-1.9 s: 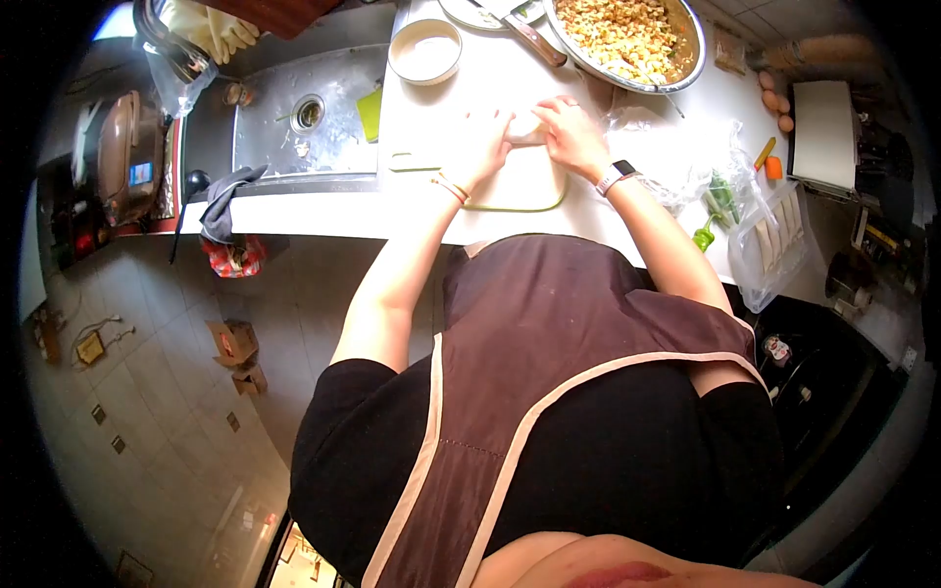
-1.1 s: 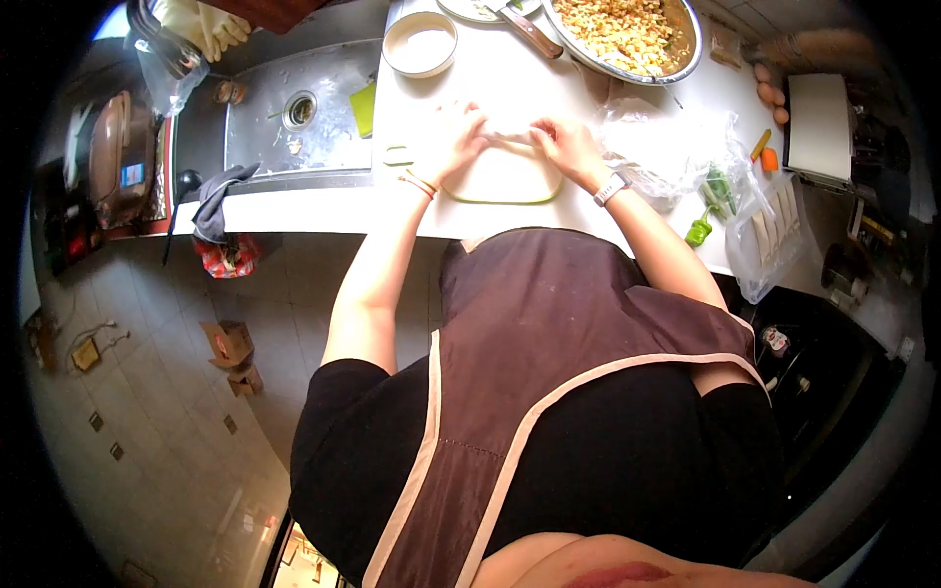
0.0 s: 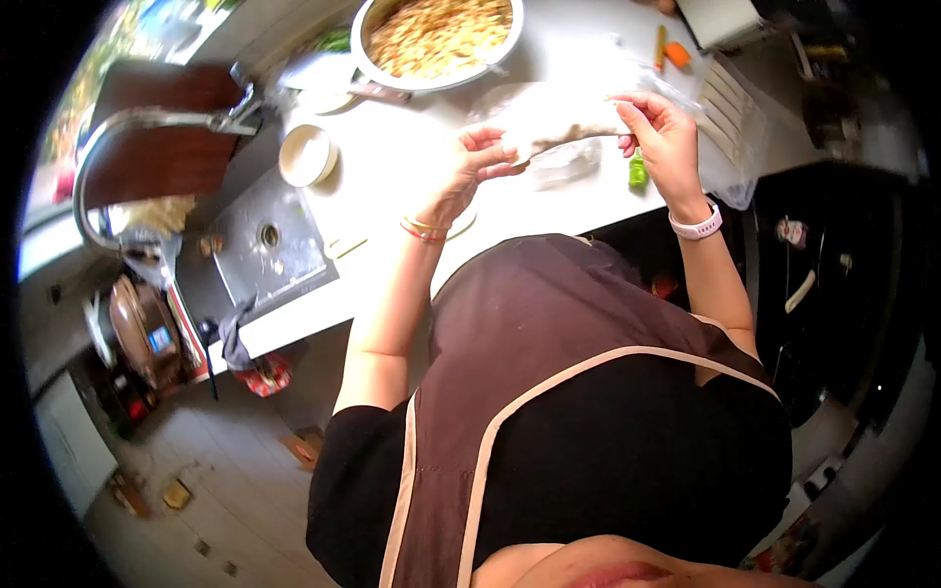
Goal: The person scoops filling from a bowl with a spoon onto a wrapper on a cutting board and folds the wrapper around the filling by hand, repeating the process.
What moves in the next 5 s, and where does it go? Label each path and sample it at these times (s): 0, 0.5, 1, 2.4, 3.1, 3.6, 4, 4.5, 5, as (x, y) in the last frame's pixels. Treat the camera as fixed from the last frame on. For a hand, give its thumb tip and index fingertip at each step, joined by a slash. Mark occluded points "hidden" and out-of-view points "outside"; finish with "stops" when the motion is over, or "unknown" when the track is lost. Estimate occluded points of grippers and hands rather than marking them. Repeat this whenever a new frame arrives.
rolled spring roll: (566, 132) (720, 153) (719, 152) hidden (707, 149) stops
thin white spring roll wrapper: hidden hidden hidden hidden hidden hidden hidden (513, 139) (491, 200)
left hand: (511, 143)/(510, 138) (695, 145)/(699, 127) (701, 132)/(711, 128) (636, 172)/(640, 160) (483, 213)/(483, 204) (478, 201)/(478, 195) (473, 201)/(473, 193) (474, 205)/(474, 197) (518, 213)/(470, 138)
right hand: (618, 105)/(609, 99) (750, 161)/(747, 159) (738, 164)/(738, 164) (724, 105)/(724, 95) (529, 144)/(531, 129) (528, 139)/(529, 134) (528, 146)/(531, 141) (528, 142)/(531, 139) (507, 148)/(508, 146)

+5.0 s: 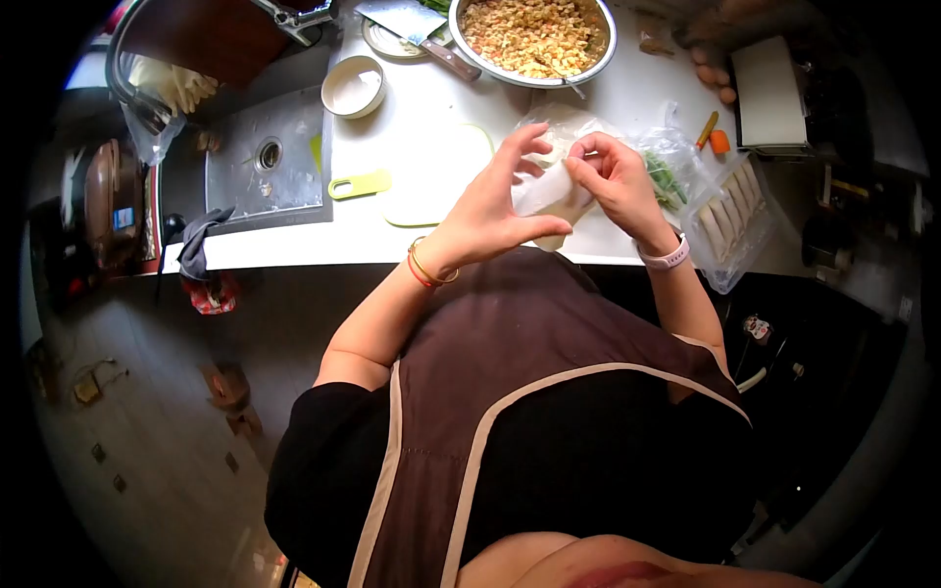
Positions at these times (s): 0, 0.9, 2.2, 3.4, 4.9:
thin white spring roll wrapper: (550, 198) (441, 180) (450, 178) stops
left hand: (559, 221)/(546, 137) (391, 187)/(391, 182) (319, 219)/(314, 209) (296, 223)/(292, 213) (291, 225)/(288, 216)
right hand: (569, 161)/(569, 159) (468, 170)/(467, 168) (389, 207)/(390, 171) (342, 119)/(355, 105) (322, 124)/(336, 98)

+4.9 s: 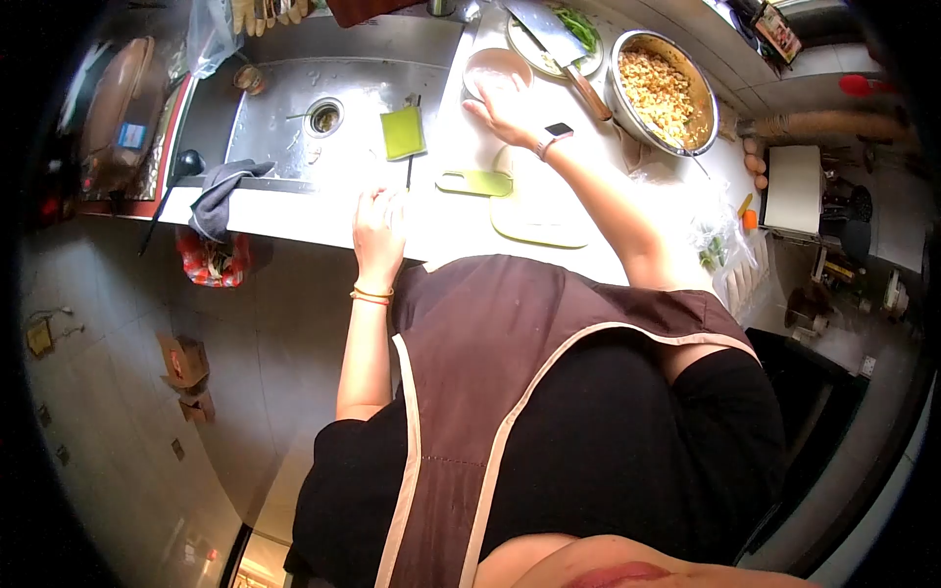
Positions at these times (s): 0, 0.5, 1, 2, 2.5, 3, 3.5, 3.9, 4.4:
metal spoon: (695, 160) (695, 160) (695, 160) (695, 160) (695, 160) (695, 160) (702, 135) (709, 86) (711, 133)
left hand: (397, 202)/(393, 190) (426, 194)/(424, 181) (414, 200)/(412, 188) (429, 206)/(427, 194) (467, 210)/(465, 198) (525, 204)/(524, 191) (597, 184)/(600, 171) (646, 177)/(651, 147) (645, 167)/(650, 135)
right hand: (464, 104)/(475, 83) (554, 248)/(574, 210) (559, 240)/(581, 203) (566, 260)/(579, 227) (572, 254)/(573, 224) (607, 230)/(606, 217) (709, 134)/(707, 135) (717, 90)/(711, 87) (723, 141)/(722, 140)

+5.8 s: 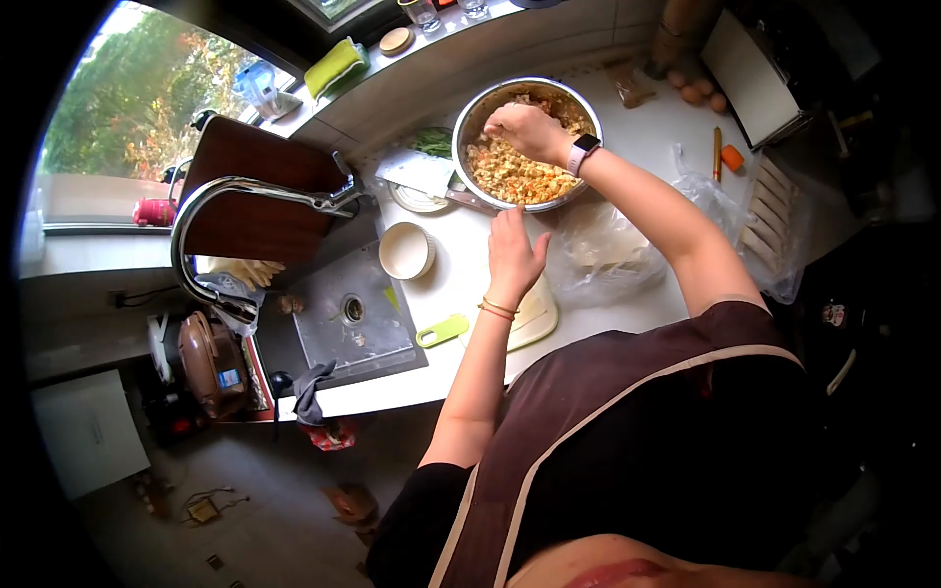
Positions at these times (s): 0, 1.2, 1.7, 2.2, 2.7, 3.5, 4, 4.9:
metal spoon: (482, 138) (538, 107) (563, 113) (525, 105) (549, 136) (575, 145) (588, 147) (564, 179)
left hand: (544, 238)/(521, 207) (541, 235)/(519, 208) (545, 237)/(520, 206) (542, 237)/(519, 208) (542, 238)/(520, 207) (496, 307)/(475, 286) unknown
right hand: (489, 125)/(491, 124) (545, 107)/(550, 106) (565, 98)/(570, 116) (523, 103)/(526, 97) (559, 131)/(559, 127) (591, 123)/(580, 139) (622, 130)/(607, 141) (610, 155)/(593, 167)

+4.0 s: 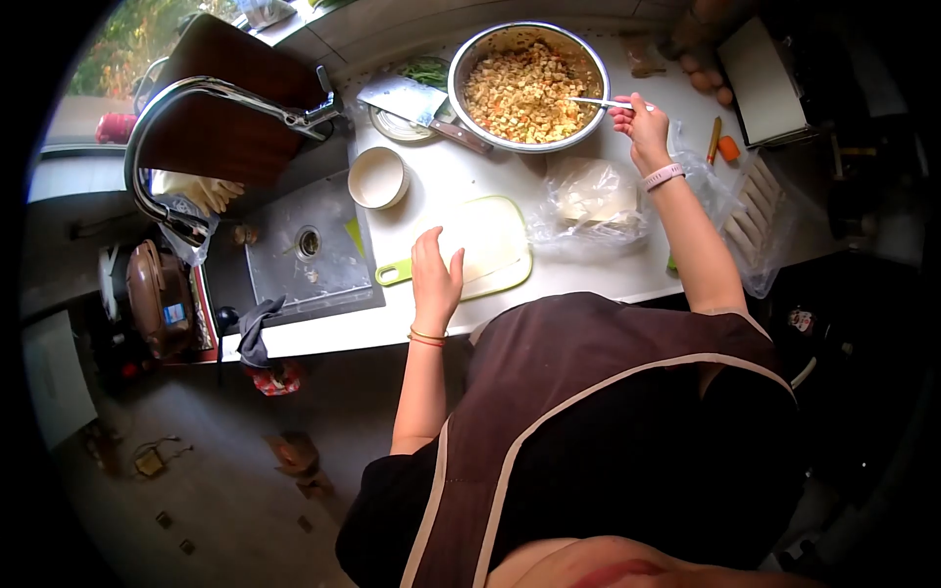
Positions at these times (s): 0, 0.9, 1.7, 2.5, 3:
metal spoon: (594, 101) (569, 123) (491, 227) (506, 228) (513, 225)
right hand: (632, 93)/(615, 100) (623, 110)/(601, 118) (533, 205)/(519, 215) (552, 213)/(540, 219) (562, 212)/(549, 216)

